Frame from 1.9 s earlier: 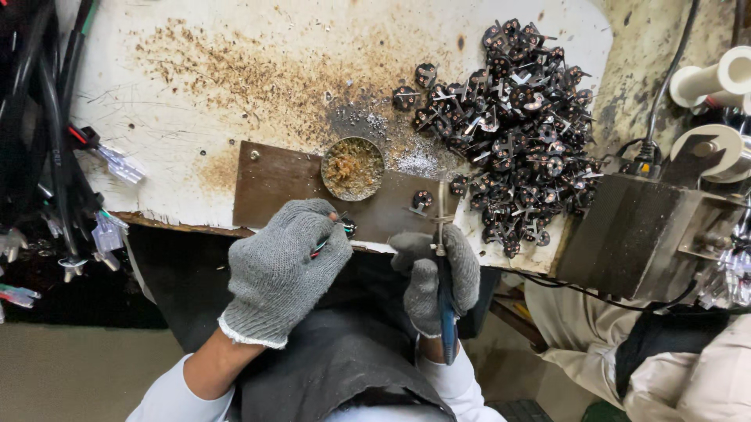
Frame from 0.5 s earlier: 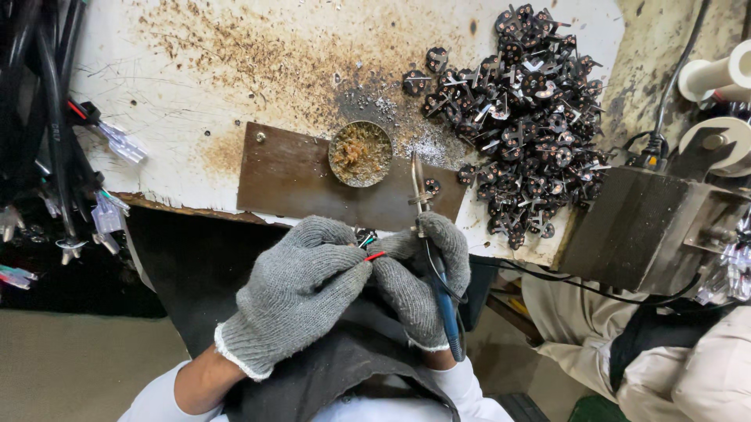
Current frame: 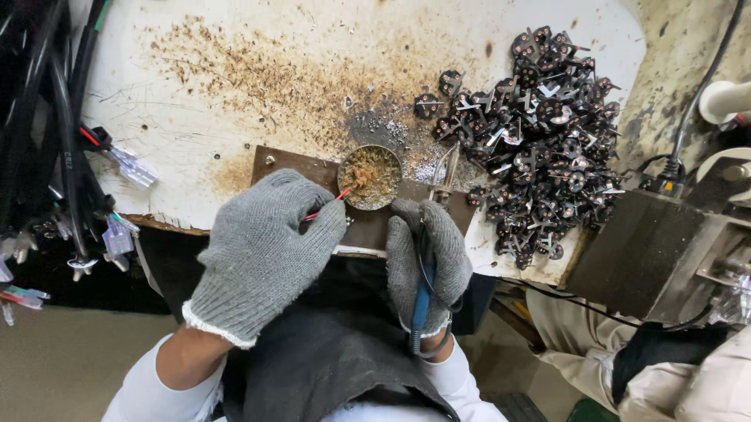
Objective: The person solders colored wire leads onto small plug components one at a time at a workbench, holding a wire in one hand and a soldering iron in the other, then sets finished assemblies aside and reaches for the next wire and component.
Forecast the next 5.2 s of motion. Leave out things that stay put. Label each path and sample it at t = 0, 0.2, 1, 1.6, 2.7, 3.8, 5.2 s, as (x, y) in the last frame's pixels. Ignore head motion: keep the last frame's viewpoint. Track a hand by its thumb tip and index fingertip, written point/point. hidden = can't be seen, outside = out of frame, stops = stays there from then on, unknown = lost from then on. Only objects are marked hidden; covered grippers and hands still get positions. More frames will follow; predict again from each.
blue-handled soldering iron: (427, 258) (425, 258) (392, 272) (391, 270) (381, 275) (449, 302) (427, 328)
black cable with colored leads and plug: (319, 212) (323, 218) (361, 238) (350, 233) (342, 233) (349, 233) (350, 239)
left hand: (343, 212)/(330, 212) (342, 217)/(324, 222) (352, 242)/(353, 237) (340, 242)/(338, 231) (333, 238)/(333, 230) (353, 252)/(338, 250) (351, 260)/(338, 256)
right hand: (399, 228)/(428, 210) (398, 227)/(421, 211) (354, 251)/(370, 243) (343, 250)/(372, 235) (351, 255)/(369, 252) (401, 276)/(404, 266) (394, 313)/(400, 288)

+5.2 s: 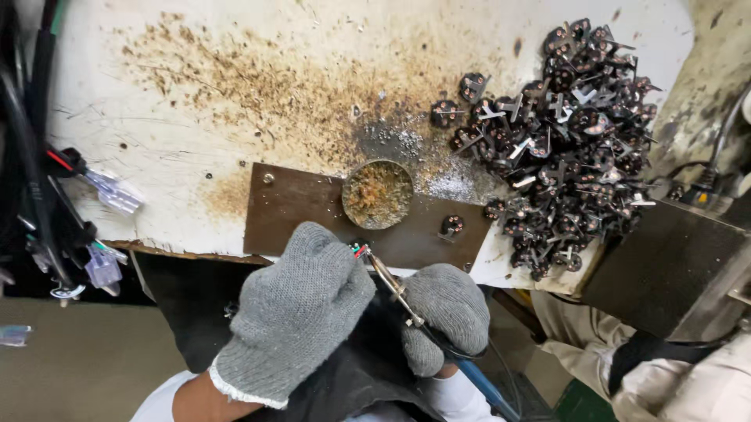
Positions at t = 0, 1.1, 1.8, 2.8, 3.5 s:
blue-handled soldering iron: (437, 340) (477, 309) (480, 278) (446, 260) (416, 285)
black cable with colored leads and plug: (357, 251) (356, 243) (370, 239) (325, 234) (329, 225)
small round black plug component: (453, 225) (453, 225) (452, 222) (381, 236) (381, 236)
left hand: (358, 273)/(344, 271) (358, 256)/(343, 258) (372, 250)/(352, 255) (325, 242)/(313, 251) (332, 232)/(315, 236)
right hand: (402, 325)/(408, 296) (443, 298)/(428, 278) (460, 236)/(493, 222) (428, 232)/(452, 223) (415, 258)/(408, 240)

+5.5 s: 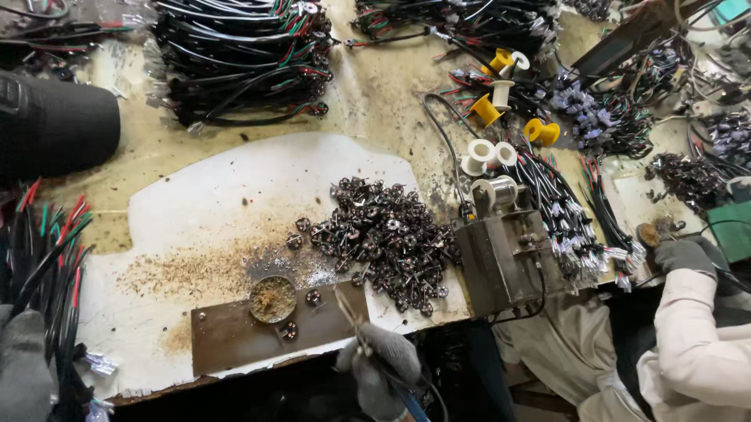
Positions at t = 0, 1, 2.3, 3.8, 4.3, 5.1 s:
blue-handled soldering iron: (378, 363) (347, 389) (343, 368) (356, 387) (361, 365) (357, 381)
black cable with colored leads: hidden (306, 397) (300, 390) (295, 373) (308, 372) (277, 368)
right hand: (347, 338)/(353, 317) (325, 394)/(334, 353) (306, 416)/(318, 353) (325, 376)/(336, 340) (328, 393)/(342, 341) (324, 382)/(336, 349)

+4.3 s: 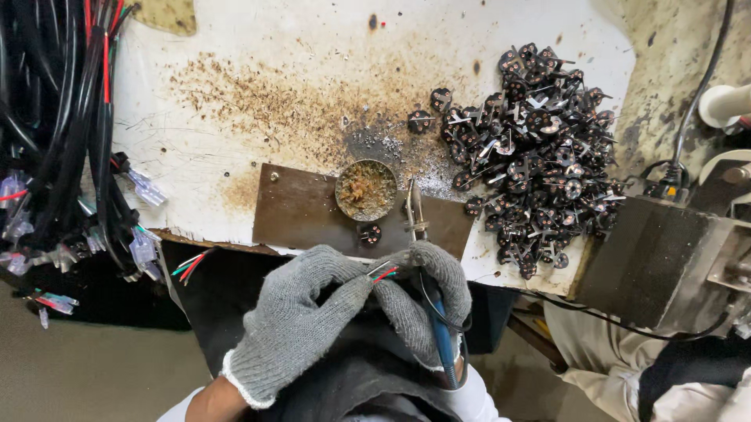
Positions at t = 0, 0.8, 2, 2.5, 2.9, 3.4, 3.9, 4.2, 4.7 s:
blue-handled soldering iron: (429, 287) (434, 324) (460, 313) (423, 331) (439, 320) (440, 330) (427, 325) (435, 323) (469, 293)
black cable with colored leads: (375, 274) (348, 264) (359, 265) (360, 264) (361, 262) stops
left hand: (367, 284)/(366, 273) (342, 257)/(338, 253) (354, 273)/(347, 256) (356, 277)/(348, 257) (357, 271)/(346, 258) (359, 272)/(346, 259) (359, 272)/(344, 259) (360, 274)/(346, 260) (359, 268)/(345, 255)
right hand: (382, 293)/(419, 253) (392, 298)/(424, 278) (423, 300)/(426, 279) (397, 329)/(408, 299) (399, 325)/(411, 289) (413, 309)/(419, 290) (391, 318)/(404, 288) (401, 321)/(410, 286) (438, 285)/(433, 278)

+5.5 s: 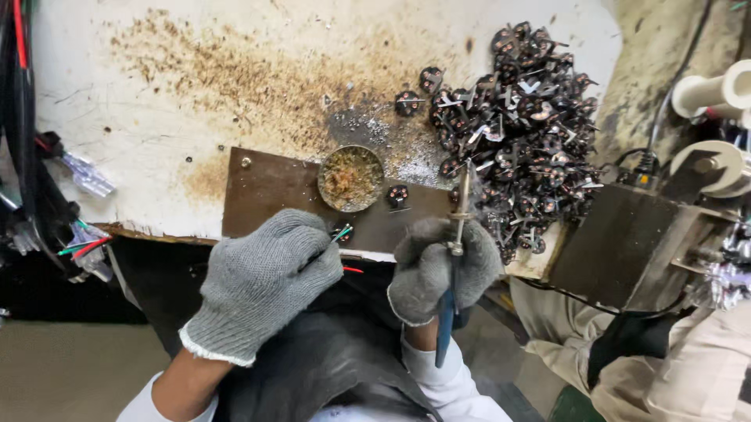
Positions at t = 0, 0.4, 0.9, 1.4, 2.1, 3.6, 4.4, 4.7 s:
blue-handled soldering iron: (453, 264) (400, 312) (421, 301) (419, 268) (375, 275) (420, 307) (432, 301) (431, 311)
black cable with colored leads: (339, 244) (344, 267) (359, 286) (314, 227) (336, 245) (325, 252) stops
small round black plug component: (343, 232) (352, 249) (361, 274) (334, 222) (348, 251) (334, 233) stops
left hand: (337, 252)/(324, 246) (343, 282)/(332, 259) (347, 318)/(343, 298) (322, 233)/(303, 233) (324, 261)/(310, 257) (344, 263)/(317, 257) (340, 255)/(316, 252) (339, 258)/(315, 254)
right hand: (445, 243)/(459, 220) (370, 299)/(369, 286) (369, 305)/(392, 288) (385, 238)/(401, 229) (335, 257)/(346, 241) (384, 300)/(388, 271) (394, 288)/(396, 269) (394, 290)/(395, 277)

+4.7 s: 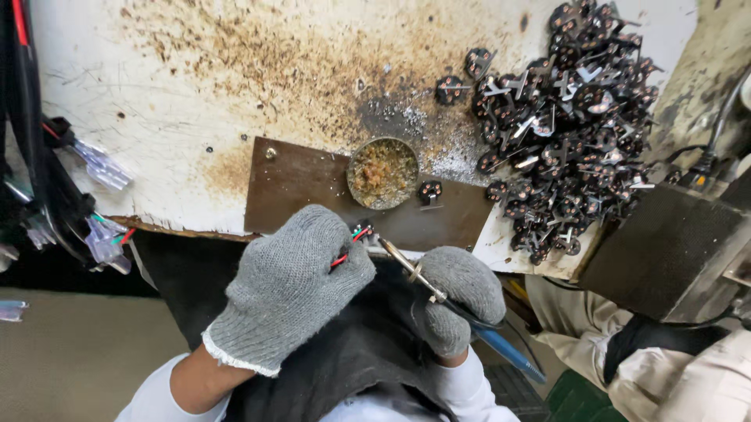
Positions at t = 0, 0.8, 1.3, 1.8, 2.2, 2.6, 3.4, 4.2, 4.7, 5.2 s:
blue-handled soldering iron: (455, 308) (442, 309) (591, 338) (465, 249) (526, 275) (479, 247) (433, 233) (434, 279) (437, 238) (441, 237)
black cable with colored leads: (350, 246) (346, 244) (351, 239) (357, 236) (321, 232) (325, 227) (318, 224) (308, 232) hidden hidden
small round black plug component: (363, 230) (359, 228) (367, 224) (370, 224) (333, 213) (336, 210) (333, 206) (329, 204) hidden hidden
small round black plug component: (429, 191) (429, 191) (429, 191) (430, 191) (383, 214) stops
small round black plug component: hidden hidden hidden hidden hidden hidden hidden (426, 209) (421, 195) (422, 192)
left hand: (364, 253)/(339, 248) (365, 254)/(338, 248) (368, 243)/(342, 240) (369, 238)/(345, 240) (337, 237)/(310, 236) (338, 229)/(314, 231) (335, 221)/(307, 228) (302, 253)/(279, 222) unknown
right hand: (417, 285)/(418, 271) (401, 298)/(408, 267) (493, 249)/(494, 232) (441, 210)/(460, 188) (462, 223)/(532, 205) (461, 204)/(479, 189) (423, 231)/(421, 193) (427, 224)/(442, 210) (417, 207)/(446, 184) (421, 201)/(448, 184)

